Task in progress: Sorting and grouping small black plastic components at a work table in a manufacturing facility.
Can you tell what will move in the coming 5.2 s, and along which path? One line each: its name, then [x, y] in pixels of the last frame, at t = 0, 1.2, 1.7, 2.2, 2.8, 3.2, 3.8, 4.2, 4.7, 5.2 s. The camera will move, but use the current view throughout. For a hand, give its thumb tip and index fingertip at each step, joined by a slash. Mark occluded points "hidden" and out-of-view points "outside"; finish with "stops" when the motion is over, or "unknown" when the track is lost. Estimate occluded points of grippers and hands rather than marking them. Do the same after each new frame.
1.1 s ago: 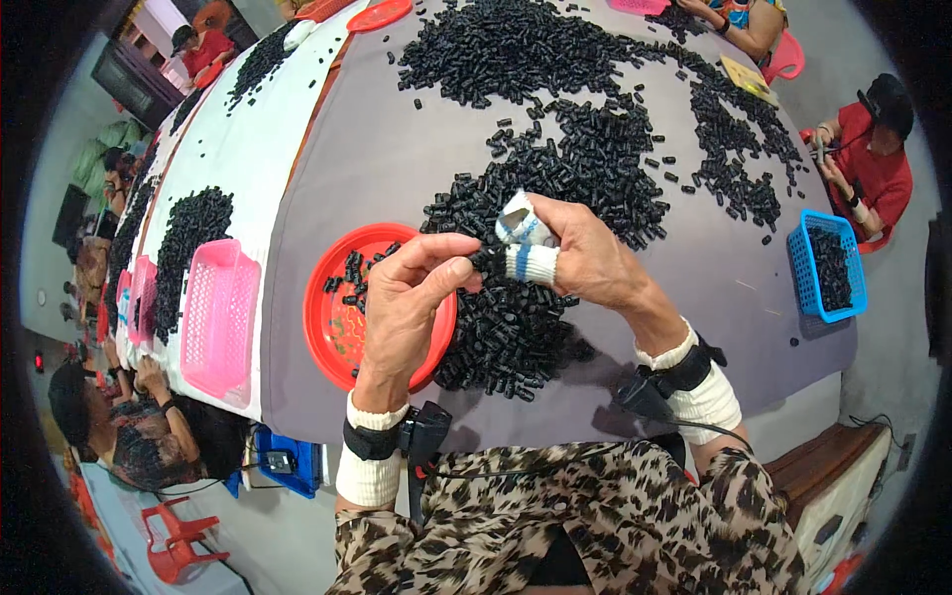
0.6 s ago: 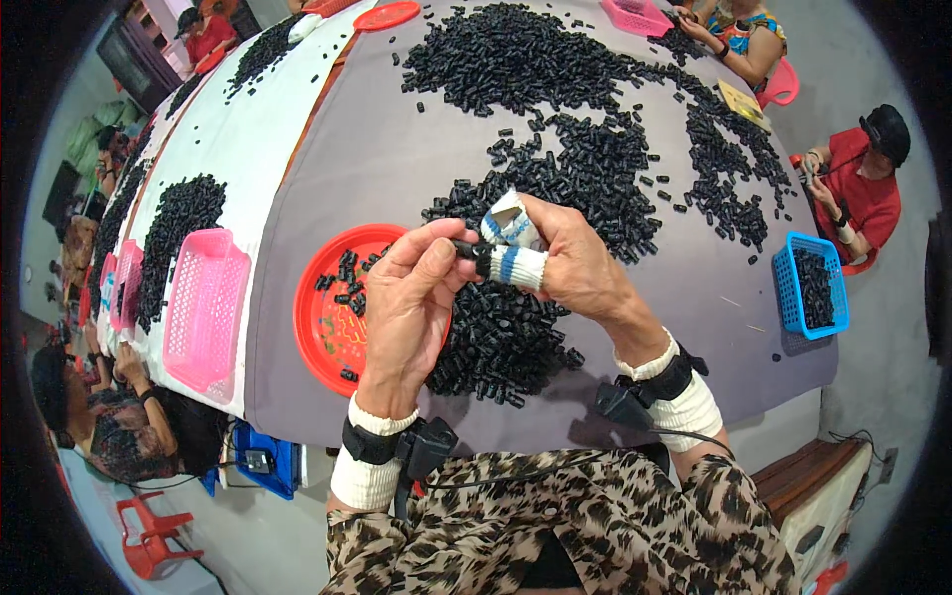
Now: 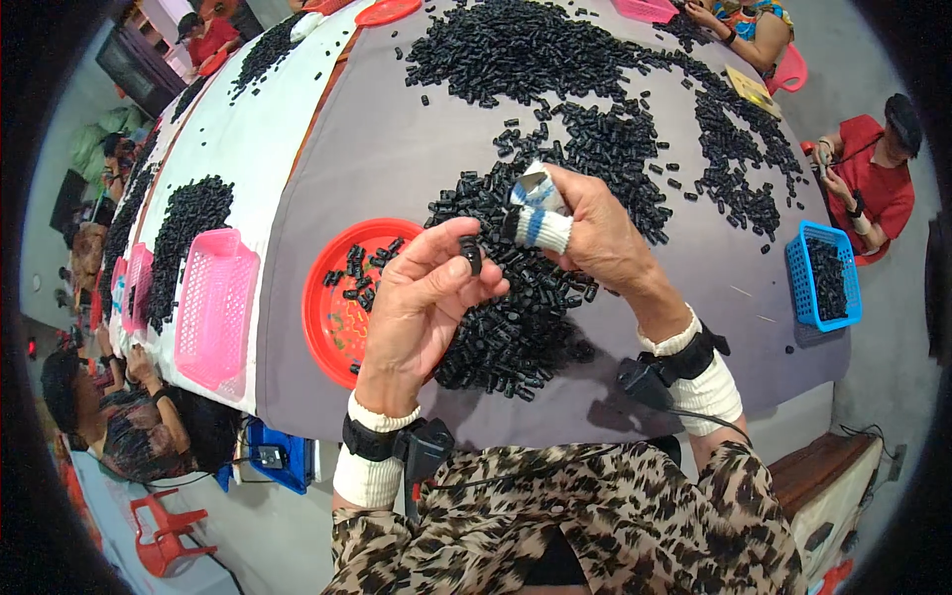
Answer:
cloth-wrapped trimming knife: [535, 189] [494, 239] [492, 243] [497, 228] [495, 236] [493, 239] [496, 235] [495, 238] [495, 242] [497, 230]
left hand: [455, 260]/[467, 221] [457, 244]/[473, 216] [454, 246]/[468, 220] [448, 235]/[463, 211] [449, 244]/[469, 213] [452, 243]/[469, 213] [451, 242]/[469, 214] [454, 245]/[469, 216] [460, 242]/[472, 217] [462, 237]/[478, 215]
right hand: [510, 228]/[516, 220] [480, 285]/[500, 256] [480, 284]/[492, 259] [476, 281]/[485, 260] [479, 287]/[497, 261] [481, 278]/[496, 257] [481, 291]/[491, 259] [482, 287]/[487, 256] [479, 282]/[496, 263] [479, 280]/[490, 255]

